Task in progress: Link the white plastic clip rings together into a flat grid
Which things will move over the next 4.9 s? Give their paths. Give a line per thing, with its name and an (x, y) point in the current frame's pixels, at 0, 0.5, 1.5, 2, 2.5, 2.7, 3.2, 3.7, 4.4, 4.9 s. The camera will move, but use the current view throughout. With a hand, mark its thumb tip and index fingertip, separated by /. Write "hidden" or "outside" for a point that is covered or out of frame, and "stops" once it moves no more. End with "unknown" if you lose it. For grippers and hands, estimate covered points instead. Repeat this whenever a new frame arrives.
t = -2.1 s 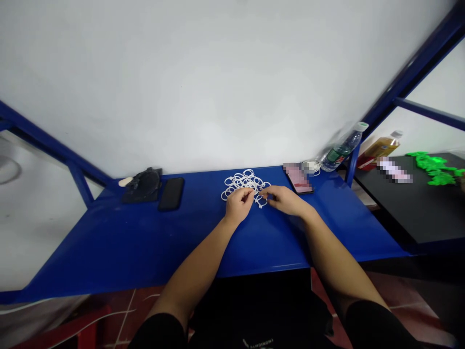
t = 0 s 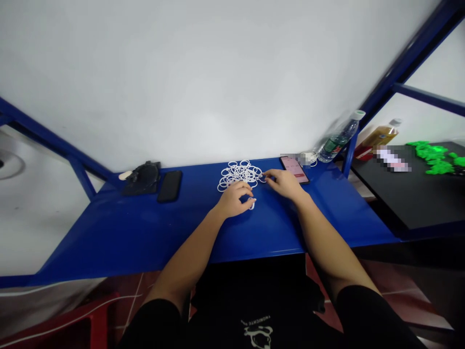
white plastic clip ring: (251, 205) (254, 213) (256, 228) stops
white plastic clip ring: hidden (260, 178) (255, 191) (254, 203) (253, 217) stops
white plastic clip ring: hidden (263, 171) (263, 172) (263, 172) (263, 181) (262, 182) (254, 190) (252, 191) (256, 195) (263, 200)
left hand: (254, 199)/(253, 197) (261, 207)/(255, 207) (251, 191)/(251, 194) (255, 200)/(249, 200) (262, 210)/(261, 201) (257, 197)/(256, 194) (248, 187)/(250, 186) (250, 188)/(249, 188) (245, 185)/(246, 182) (248, 189)/(249, 189)
right hand: (267, 179)/(262, 176) (263, 182)/(257, 178) (254, 189)/(252, 192) (268, 177)/(264, 169) (261, 187)/(267, 185) (262, 186)/(262, 181) (252, 190)/(250, 186) (253, 189)/(251, 190) (257, 189)/(258, 190) (261, 186)/(259, 182)

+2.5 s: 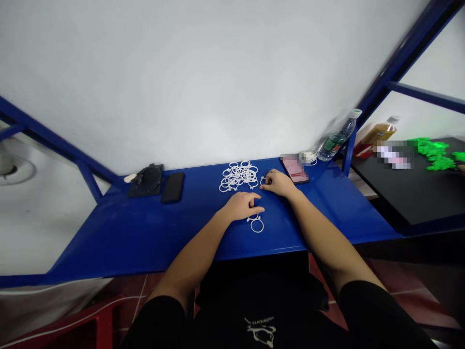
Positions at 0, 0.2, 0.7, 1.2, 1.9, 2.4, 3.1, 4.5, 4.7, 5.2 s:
white plastic clip ring: (263, 181) (262, 182) (254, 189) (252, 190) (257, 194) (263, 199) stops
white plastic clip ring: hidden hidden hidden hidden hidden hidden hidden (258, 178) (256, 175) (247, 183)
left hand: (263, 210)/(262, 200) (258, 197)/(257, 194) (249, 187)/(250, 186) (251, 188)/(250, 188) (245, 185)/(247, 183) (249, 189)/(250, 189) (264, 210)/(266, 205) (252, 195)/(251, 184) (252, 191)/(251, 181) (246, 184)/(247, 184)
right hand: (262, 187)/(268, 185) (262, 186)/(263, 181) (252, 190)/(250, 186) (253, 188)/(252, 190) (258, 188)/(258, 190) (261, 186)/(259, 182) (258, 186)/(251, 180) (263, 182)/(256, 176) (261, 178)/(256, 171) (252, 184)/(244, 181)

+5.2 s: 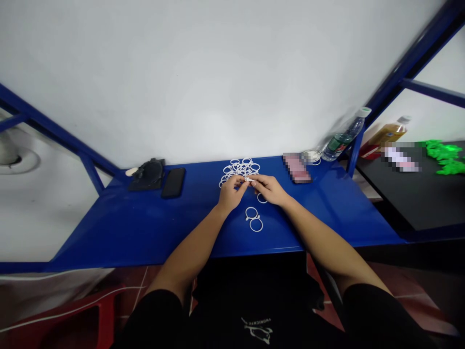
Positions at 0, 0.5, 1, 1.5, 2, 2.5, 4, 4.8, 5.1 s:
white plastic clip ring: (248, 180) (251, 186) (251, 187) (253, 198) (258, 201) stops
left hand: (247, 181)/(247, 181) (248, 183)/(251, 182) (248, 183)/(250, 184) (253, 191)/(256, 191) (255, 195)/(256, 190) (254, 193)/(255, 182) (246, 180)/(248, 180) (245, 178)/(242, 179) (238, 176)/(231, 164)
right hand: (252, 182)/(245, 179) (251, 183)/(251, 184) (252, 184)/(251, 186) (263, 178)/(257, 175) (262, 177)/(256, 170) (254, 183)/(252, 171) (261, 169)/(259, 170) (260, 175)/(258, 172) (261, 171)/(259, 167)

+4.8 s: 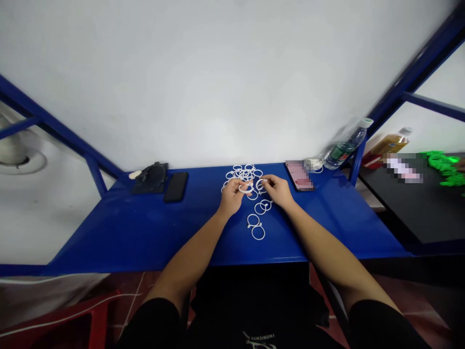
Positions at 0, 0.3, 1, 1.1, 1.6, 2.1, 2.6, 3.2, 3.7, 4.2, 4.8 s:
white plastic clip ring: (252, 194) (252, 194) (252, 194) (252, 194) (252, 194) (252, 194) (252, 194) (251, 188) stops
white plastic clip ring: (260, 183) (259, 179) (253, 182) (252, 181) (266, 178) (285, 192) hidden hidden (277, 208) stops
left hand: (248, 185)/(245, 185) (240, 182)/(234, 170) (248, 188)/(246, 177) (248, 188)/(247, 178) (247, 188)/(246, 179) (250, 191)/(251, 184) (254, 198)/(255, 191) (251, 195)/(252, 188) (252, 195)/(253, 188) (251, 190)/(252, 185) (253, 194)/(255, 196)
right hand: (262, 181)/(261, 178) (264, 178)/(262, 174) (258, 184)/(256, 184) (259, 183)/(257, 186) (272, 179)/(270, 181) (283, 183)/(279, 183) (272, 184)/(266, 183) (273, 188)/(267, 183) (268, 188)/(259, 185) (265, 193)/(258, 188) (255, 192)/(254, 195)

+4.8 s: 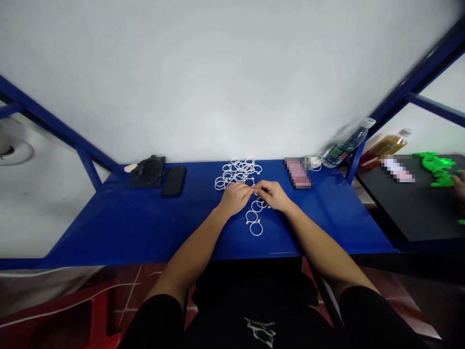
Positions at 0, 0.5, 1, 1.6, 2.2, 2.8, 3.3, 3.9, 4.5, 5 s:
white plastic clip ring: (249, 184) (251, 182) (256, 187) (254, 189) (263, 201) (263, 204) (263, 204) (263, 204) hidden hidden
white plastic clip ring: (255, 190) (269, 188) hidden hidden (270, 193) hidden hidden hidden hidden hidden
white plastic clip ring: hidden (257, 169) (257, 169) (257, 169) (258, 170) (254, 187) (258, 183) (260, 196) hidden hidden
white plastic clip ring: hidden hidden hidden hidden hidden (220, 182) (220, 182) (220, 181) (247, 186) (249, 191)
left hand: (252, 191)/(254, 193) (253, 190)/(257, 186) (253, 191)/(256, 182) (252, 185)/(253, 187) (265, 205)/(267, 201) (251, 186)/(253, 186) (246, 184)/(249, 183) (219, 178)/(219, 176) (244, 183)/(246, 183) (245, 187)/(249, 180)
right hand: (254, 190)/(253, 192) (267, 186)/(266, 187) (260, 187)/(255, 186) (257, 185)/(253, 188) (264, 174)/(256, 171) (254, 186)/(251, 186) (258, 183)/(254, 182) (258, 191)/(255, 189) (250, 191)/(246, 184) (252, 190)/(250, 190)

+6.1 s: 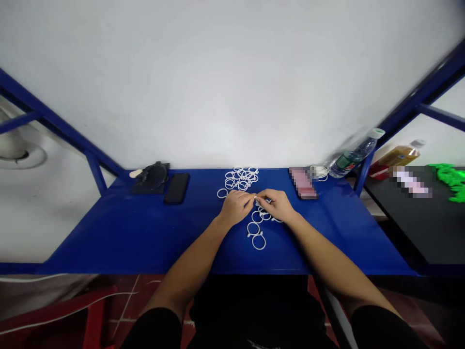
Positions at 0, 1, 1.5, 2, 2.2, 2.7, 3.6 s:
white plastic clip ring: (255, 201) (249, 207) (248, 209) (248, 209) (248, 209) (248, 209) (244, 218)
white plastic clip ring: (222, 193) (223, 187) (254, 199) (257, 197) (267, 192) (258, 194) (246, 208)
left hand: (253, 197)/(256, 197) (225, 186)/(228, 184) (254, 197)/(257, 196) (251, 193)/(252, 192) (241, 190)/(241, 187) (238, 195)/(238, 192) (241, 195)/(242, 196)
right hand: (258, 198)/(257, 200) (254, 210)/(249, 209) (256, 199)/(253, 199) (261, 194)/(259, 195) (270, 188)/(268, 190) (258, 201)/(254, 198) (250, 217)/(244, 215)

